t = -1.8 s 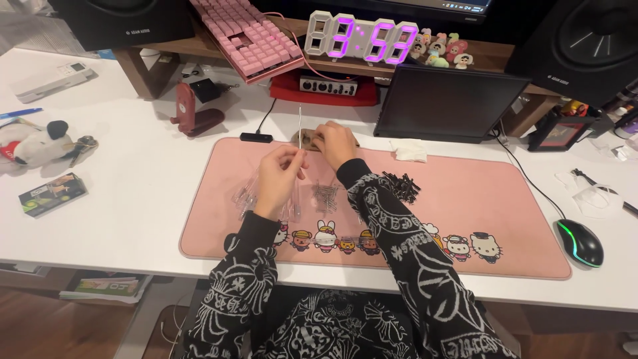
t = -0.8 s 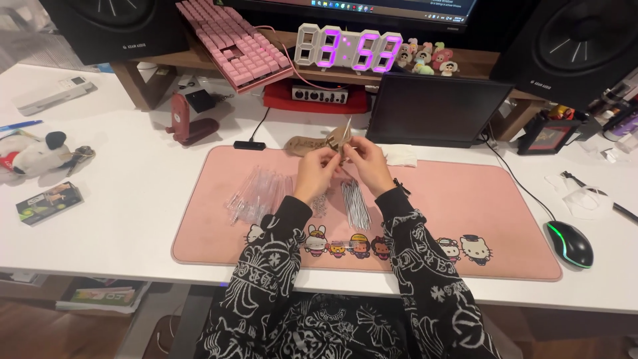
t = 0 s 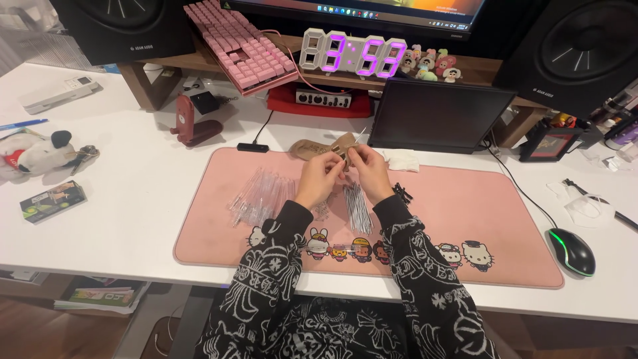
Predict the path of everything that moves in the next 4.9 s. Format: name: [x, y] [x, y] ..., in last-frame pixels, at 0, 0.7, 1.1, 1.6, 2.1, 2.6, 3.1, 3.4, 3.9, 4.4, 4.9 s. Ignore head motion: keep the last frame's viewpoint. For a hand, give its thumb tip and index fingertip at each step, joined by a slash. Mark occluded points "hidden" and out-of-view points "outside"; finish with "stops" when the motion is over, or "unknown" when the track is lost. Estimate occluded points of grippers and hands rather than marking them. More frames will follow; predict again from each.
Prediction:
white pen refill: [353, 146] [354, 144] [355, 144] [353, 144] [350, 147] [345, 157] [340, 162] [337, 156] [338, 162] [335, 154] [326, 146]
left hand: [343, 164]/[347, 167] [343, 161]/[346, 165] [345, 160]/[345, 162] [343, 162]/[345, 164] [343, 164]/[346, 168] [344, 169]/[345, 171] [343, 166]/[344, 167] [336, 157]/[338, 158] [341, 163]/[344, 166] [332, 155]/[335, 156] [328, 147]/[331, 144]
right hand: [348, 149]/[345, 154] [346, 149]/[344, 153] [348, 148]/[344, 155] [348, 148]/[345, 150] [349, 149]/[345, 150] [349, 147]/[345, 148] [360, 143]/[355, 146] [357, 140]/[353, 144] [355, 142]/[351, 144] [359, 140]/[355, 143] [347, 148]/[346, 146]

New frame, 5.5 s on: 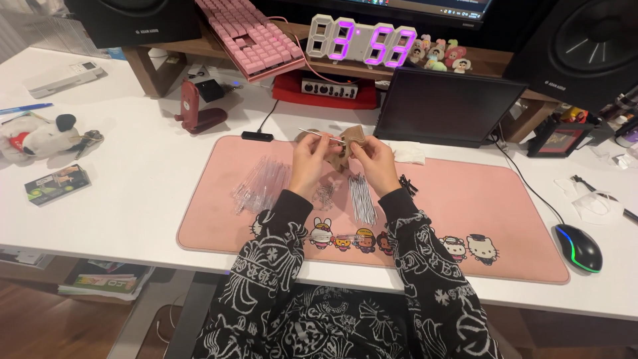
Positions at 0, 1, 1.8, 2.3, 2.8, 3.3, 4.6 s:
brown cloth: [346, 146] [349, 141] [355, 143] [335, 148] [325, 148] stops
white pen refill: [323, 136] [353, 147] [349, 154] [341, 144] [369, 154] [370, 158] [378, 147]
clear pen barrel: [339, 237] [339, 237] [339, 237] [339, 237] [339, 237] [334, 237] [345, 190]
left hand: [327, 135]/[332, 133] [351, 156]/[349, 153] [343, 159]/[344, 159] [338, 153]/[339, 152] [363, 194]/[360, 192] [347, 248]/[344, 233] [352, 177]/[357, 175]
right hand: [349, 143]/[348, 141] [354, 142]/[351, 143] [371, 133]/[369, 132] [363, 136]/[355, 130] [386, 131]/[383, 130] [390, 132]/[386, 130] [393, 130]/[395, 123]

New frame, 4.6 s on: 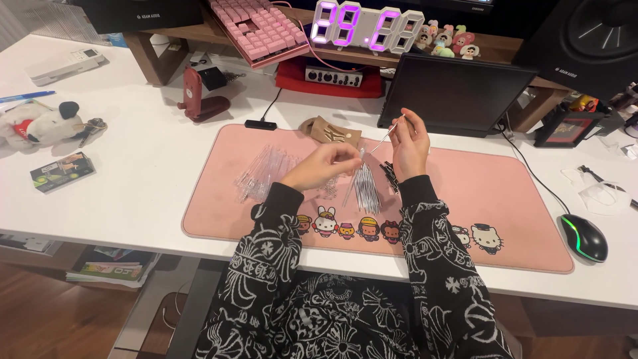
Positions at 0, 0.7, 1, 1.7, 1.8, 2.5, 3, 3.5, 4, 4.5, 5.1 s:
white pen refill: [386, 135] [384, 137] [384, 137] [385, 138] [385, 137] [362, 142] [349, 154] [344, 156] [343, 159] hidden hidden
clear pen barrel: [353, 177] [342, 171] [343, 169] [344, 171] [344, 171] [350, 157] [344, 160] [341, 161] [341, 163] [347, 183] [344, 226]
left hand: [360, 164]/[365, 163] [353, 163]/[356, 158] [354, 162]/[356, 158] [355, 165]/[358, 159] [355, 166]/[357, 159] [355, 159]/[356, 151] [352, 155]/[353, 144] [352, 152]/[353, 142] [352, 150]/[351, 139] [363, 189]/[367, 175] [348, 232]/[346, 225]
right hand: [401, 118]/[403, 110] [408, 116]/[411, 112] [413, 116]/[415, 112] [407, 118]/[409, 113] [406, 119]/[409, 113] [377, 126]/[379, 120] [364, 133]/[361, 129] [360, 136]/[359, 130] [357, 143]/[356, 129] [401, 145]/[402, 143] [406, 164]/[417, 171]

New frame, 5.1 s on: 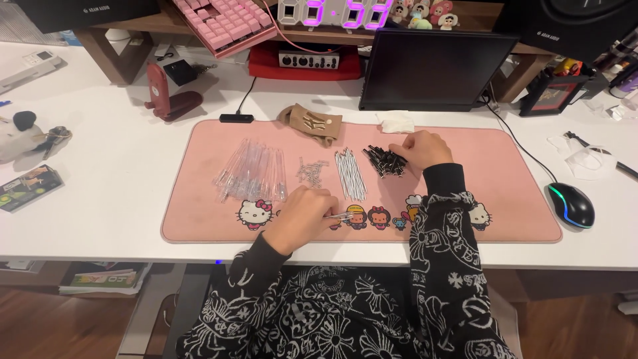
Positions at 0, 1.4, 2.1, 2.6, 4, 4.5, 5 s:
brown cloth: [311, 124] [311, 124] [291, 119] [318, 120] [329, 116] [328, 122] [325, 125]
small black pen part: hidden [346, 135] [291, 107] [301, 101] [328, 121] stops
left hand: [334, 223]/[332, 216] [335, 132]/[334, 133] [285, 115]/[293, 116] [302, 113]/[301, 108] [328, 125]/[329, 124] [324, 122]/[328, 123] [323, 121]/[326, 123]
right hand: [389, 147]/[402, 153] [354, 119]/[352, 119] [291, 126]/[296, 119] [331, 105]/[330, 99] [342, 108]/[337, 106] [340, 114]/[340, 118] [331, 120]/[337, 122]

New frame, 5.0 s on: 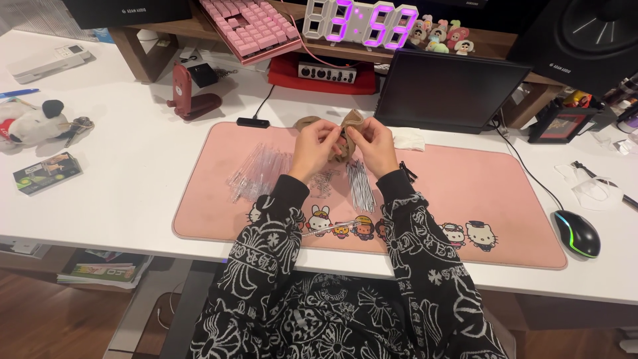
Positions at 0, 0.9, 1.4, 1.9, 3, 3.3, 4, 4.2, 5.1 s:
small black pen part: [342, 131] [344, 129] [339, 127] [337, 128] [322, 119] [341, 127] [343, 133] stops
left hand: [339, 130]/[341, 131] [343, 131]/[343, 132] [338, 124]/[339, 123] [343, 130]/[341, 125] [323, 117]/[329, 118] [341, 130]/[343, 133] [339, 129]/[343, 143] [341, 132]/[343, 138] [342, 133]/[341, 138]

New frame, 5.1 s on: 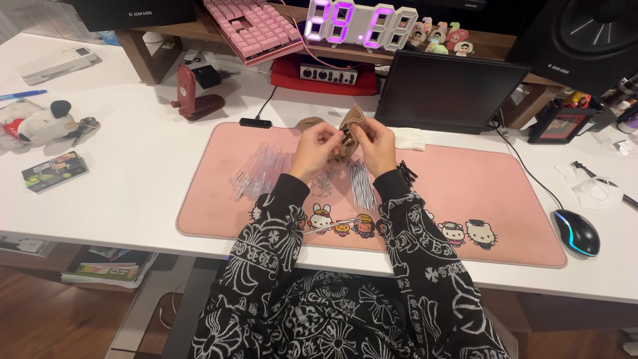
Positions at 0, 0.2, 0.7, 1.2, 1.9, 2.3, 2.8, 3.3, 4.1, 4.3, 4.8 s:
brown cloth: [348, 131] [349, 130] [343, 134] [337, 139] [346, 135] [347, 137] [347, 136] [347, 134] [353, 129] [354, 128] [340, 146]
small black pen part: [344, 132] [342, 133] [333, 129] [326, 119] [344, 128] [345, 131] [343, 134] [342, 130] [332, 115] [332, 115] [348, 126]
left hand: [343, 133]/[342, 137] [340, 126]/[343, 143] [339, 128]/[336, 129] [332, 120]/[330, 118] [343, 134]/[343, 128] [345, 135]/[344, 130] [343, 138]/[344, 135] [341, 134]/[343, 130] [323, 120]/[323, 117] [322, 119]/[323, 116] [339, 128]/[338, 124]
right hand: [351, 124]/[350, 120] [351, 125]/[349, 120] [345, 129]/[345, 124] [338, 135]/[339, 127] [350, 126]/[348, 124] [350, 128]/[347, 129] [348, 128]/[347, 130] [354, 123]/[349, 126] [375, 116]/[377, 107] [385, 116]/[389, 104] [345, 131]/[342, 127]

